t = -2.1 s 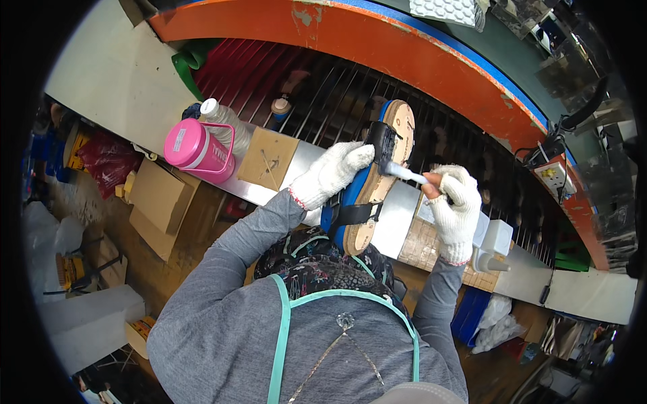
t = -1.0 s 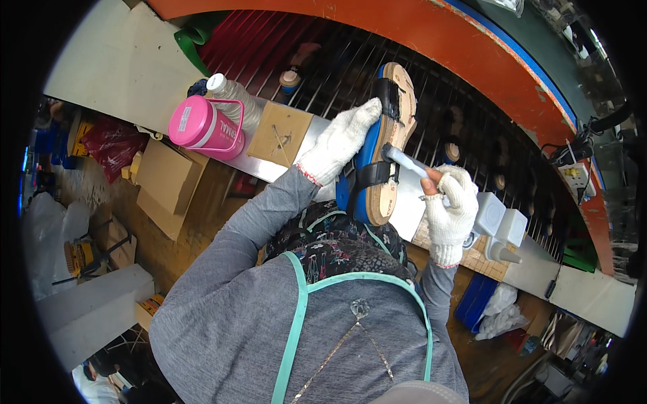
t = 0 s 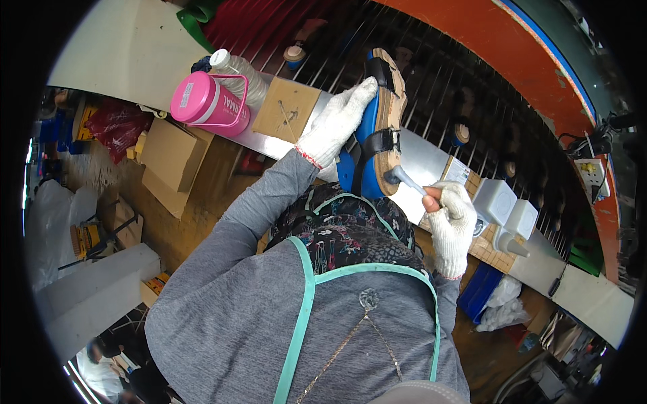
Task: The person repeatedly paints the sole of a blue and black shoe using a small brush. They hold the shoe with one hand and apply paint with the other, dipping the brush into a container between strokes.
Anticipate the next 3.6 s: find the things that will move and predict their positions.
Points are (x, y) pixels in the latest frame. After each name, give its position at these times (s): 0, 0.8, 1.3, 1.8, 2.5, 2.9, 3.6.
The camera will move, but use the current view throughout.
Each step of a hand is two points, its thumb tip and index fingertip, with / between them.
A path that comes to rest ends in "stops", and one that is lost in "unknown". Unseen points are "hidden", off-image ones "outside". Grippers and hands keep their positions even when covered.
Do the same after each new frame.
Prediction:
small white brush: (408, 181) (409, 174) (393, 164) (397, 174) (436, 78) (420, 70) hidden
black-strapped sandal on blue last: (378, 123) (373, 147) (377, 198) (384, 207) (362, 111) (317, 52) hidden
left hand: (370, 79)/(378, 89) (376, 88)/(391, 112) (383, 156)/(421, 178) (377, 166)/(410, 192) (343, 74)/(381, 88) (308, 50)/(330, 46) (238, 18)/(236, 26)
right hand: (421, 200)/(424, 192) (425, 189)/(429, 173) (415, 165)/(413, 149) (422, 171)/(420, 154) (451, 102)/(459, 104) (425, 88)/(430, 87) (458, 116)/(463, 104)

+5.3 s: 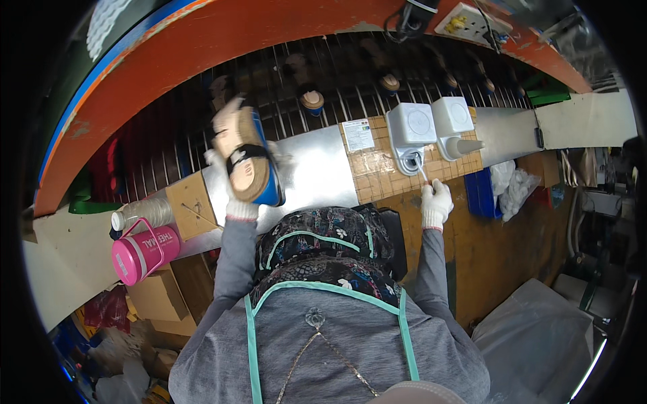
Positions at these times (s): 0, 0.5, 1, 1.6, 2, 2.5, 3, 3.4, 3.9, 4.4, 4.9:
small white brush: (422, 170) (421, 172) (409, 154) (277, 115) (270, 133) (272, 136) (267, 148) (247, 145) (262, 176) (282, 200) (285, 196)
black-strapped sandal on blue last: (246, 154) (142, 202) (278, 186) (238, 207) (228, 205) (219, 208) (207, 201) (208, 203) (198, 207) (215, 201) (224, 188)
left hand: (205, 157)/(261, 137) (159, 231)/(139, 184) (273, 165)/(259, 152) (245, 184)/(230, 189) (234, 182)/(221, 188) (228, 173)/(208, 178) (217, 170)/(201, 174) (213, 171)/(202, 174) (201, 176)/(184, 181) (216, 174)/(192, 174) (225, 168)/(203, 157)
right hand: (426, 185)/(430, 185) (428, 183)/(423, 185) (420, 176)/(424, 169) (305, 142)/(309, 126) (307, 145)/(306, 128) (307, 142)/(308, 123) (302, 166)/(307, 152) (294, 154)/(289, 135) (289, 185)/(291, 169) (304, 204)/(306, 188) (302, 219)/(303, 213)

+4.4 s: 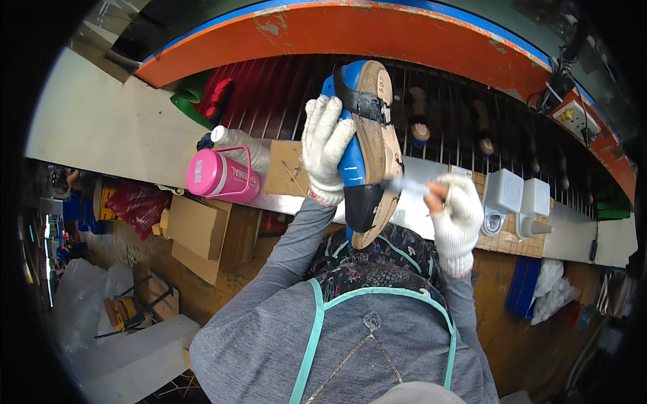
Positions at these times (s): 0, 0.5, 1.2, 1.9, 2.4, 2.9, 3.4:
small white brush: (406, 186) (404, 187) (407, 186) (417, 170) (421, 150) (422, 154) (462, 202)
black-strapped sandal on blue last: (366, 151) (367, 151) (370, 148) (382, 150) (401, 157) (403, 166) (405, 181)
left hand: (362, 138)/(353, 122) (362, 142)/(354, 121) (362, 138)/(355, 113) (369, 145)/(366, 116) (390, 186)/(389, 147) (395, 217)/(413, 187) (393, 211)/(407, 187)
right hand: (423, 197)/(430, 186) (412, 211)/(410, 209) (418, 206)/(421, 197) (427, 191)/(432, 184) (432, 167)/(437, 155) (433, 164)/(436, 151) (470, 214)/(471, 211)

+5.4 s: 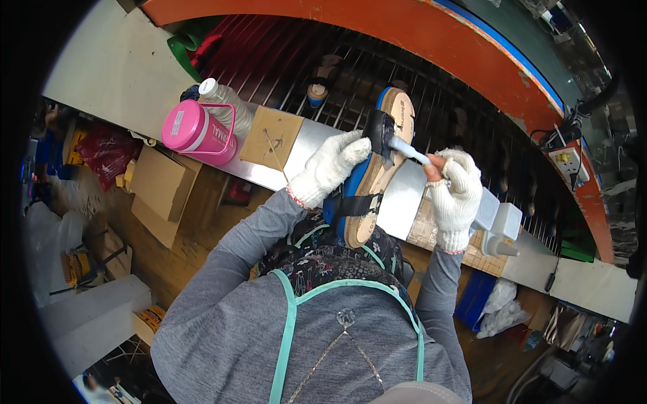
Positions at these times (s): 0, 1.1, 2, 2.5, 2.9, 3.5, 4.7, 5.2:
small white brush: (409, 151) (406, 148) (403, 166) (393, 166) (392, 178) (381, 177) (379, 118) (421, 120)
black-strapped sandal on blue last: (372, 167) (369, 152) (375, 137) (357, 141) (355, 152) (365, 208) (306, 96) hidden
left hand: (368, 141)/(378, 144) (367, 121)/(377, 130) (365, 95)/(376, 107) (354, 105)/(355, 115) (354, 100)/(361, 120) (381, 181)/(407, 223) (299, 103)/(319, 98) (250, 45)/(259, 41)
right hand: (424, 170)/(430, 160) (420, 168)/(430, 161) (414, 184)/(416, 178) (408, 185)/(415, 178) (408, 190)/(412, 181) (401, 177)/(399, 161) (391, 137)/(395, 136) (424, 134)/(425, 135)

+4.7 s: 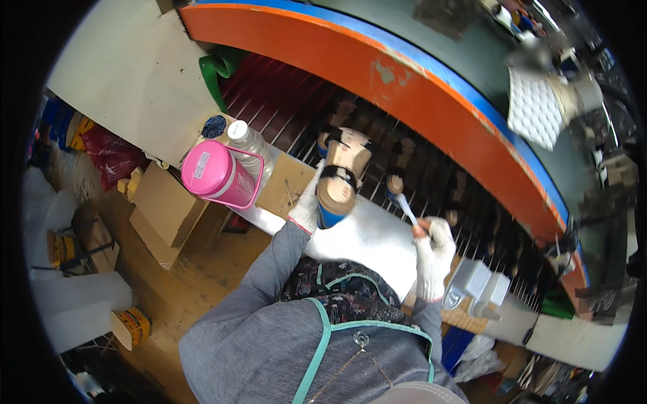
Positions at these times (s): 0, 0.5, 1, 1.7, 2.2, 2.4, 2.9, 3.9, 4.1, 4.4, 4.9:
small white brush: (405, 207) (437, 203) (433, 201) (449, 309) (448, 308) (444, 305) (450, 301) (459, 248) (452, 252) (451, 258) (430, 270)
black-strapped sandal on blue last: (342, 175) hidden hidden (272, 96) stops
black-strapped sandal on blue last: (332, 129) (332, 129) (332, 129) (337, 162) (357, 216) (339, 200) (408, 255) (414, 262) (413, 262) (417, 257) (408, 243)
left hand: (329, 172)/(346, 166) (280, 82)/(289, 78) (274, 99)/(259, 98) (330, 144)/(347, 144) (344, 211)/(387, 195) (334, 207)/(353, 164) (416, 253)/(424, 224) (410, 257)/(423, 256) (412, 254)/(423, 252) (416, 247)/(431, 247) (407, 236)/(415, 238)
right hand: (414, 230)/(416, 226) (438, 218)/(438, 219) (437, 214)/(435, 216) (444, 321)/(441, 322) (444, 318)/(444, 320) (442, 316)/(441, 317) (446, 309)/(448, 308) (463, 269)/(476, 263) (458, 273)/(471, 267) (465, 276)/(475, 270) (437, 290)/(440, 281)

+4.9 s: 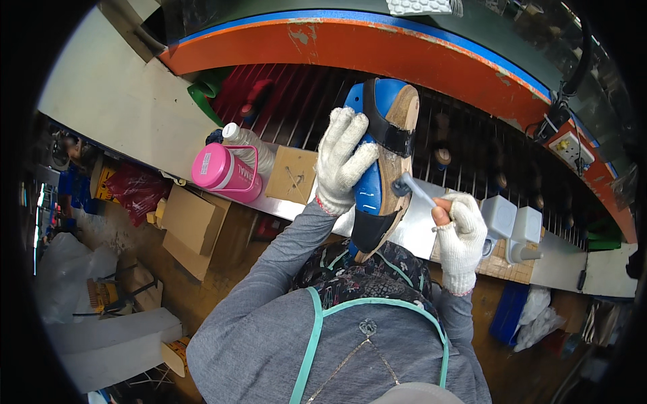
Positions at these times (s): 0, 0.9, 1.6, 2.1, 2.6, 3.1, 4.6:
small white brush: (418, 191) (413, 174) (426, 178) (413, 204) (407, 199) (412, 197) (450, 180)
black-strapped sandal on blue last: (382, 167) (375, 169) (388, 174) (381, 171) (374, 165) (380, 162) (427, 214)
left hand: (378, 160)/(375, 151) (369, 162)/(373, 153) (389, 164)/(377, 143) (375, 160)/(369, 141) (366, 154)/(358, 132) (369, 154)/(365, 130) (406, 254)/(429, 231)
right hand: (432, 209)/(435, 202) (433, 192)/(439, 182) (434, 208)/(433, 202) (421, 227)/(420, 223) (418, 217)/(422, 208) (419, 218)/(421, 213) (458, 198)/(458, 189)

